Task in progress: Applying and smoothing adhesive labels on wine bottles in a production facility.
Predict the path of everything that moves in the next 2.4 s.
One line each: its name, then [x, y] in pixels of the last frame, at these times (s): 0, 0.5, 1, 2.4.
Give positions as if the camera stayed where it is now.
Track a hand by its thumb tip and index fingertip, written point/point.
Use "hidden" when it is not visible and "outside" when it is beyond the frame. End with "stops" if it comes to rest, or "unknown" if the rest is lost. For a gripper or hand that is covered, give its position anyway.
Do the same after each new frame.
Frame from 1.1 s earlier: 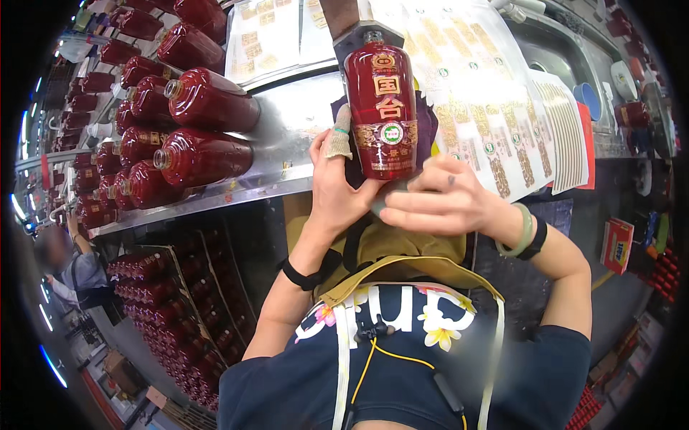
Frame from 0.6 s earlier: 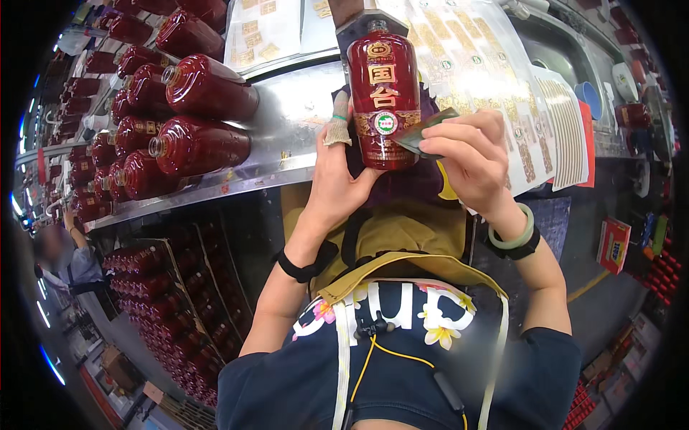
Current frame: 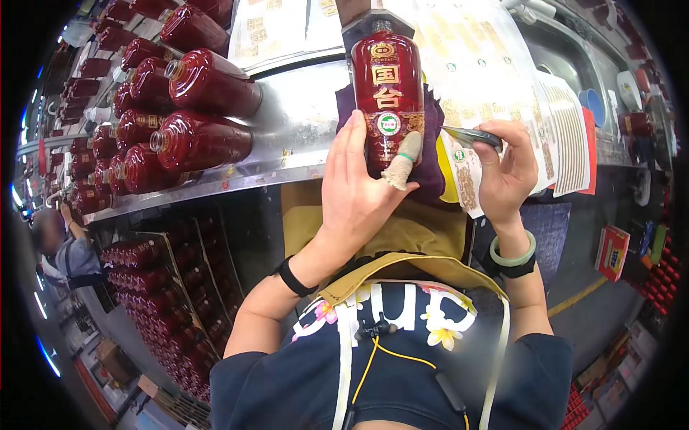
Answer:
dark green flat scraper: [472, 137] [430, 152] [405, 197] hidden
left hand: [404, 182]/[415, 138] [396, 181]/[376, 140] [391, 157]/[354, 109] [394, 157]/[361, 107]
right hand: [471, 139]/[483, 129] [443, 170]/[434, 165] [433, 193]/[417, 182] [418, 164]/[400, 145]

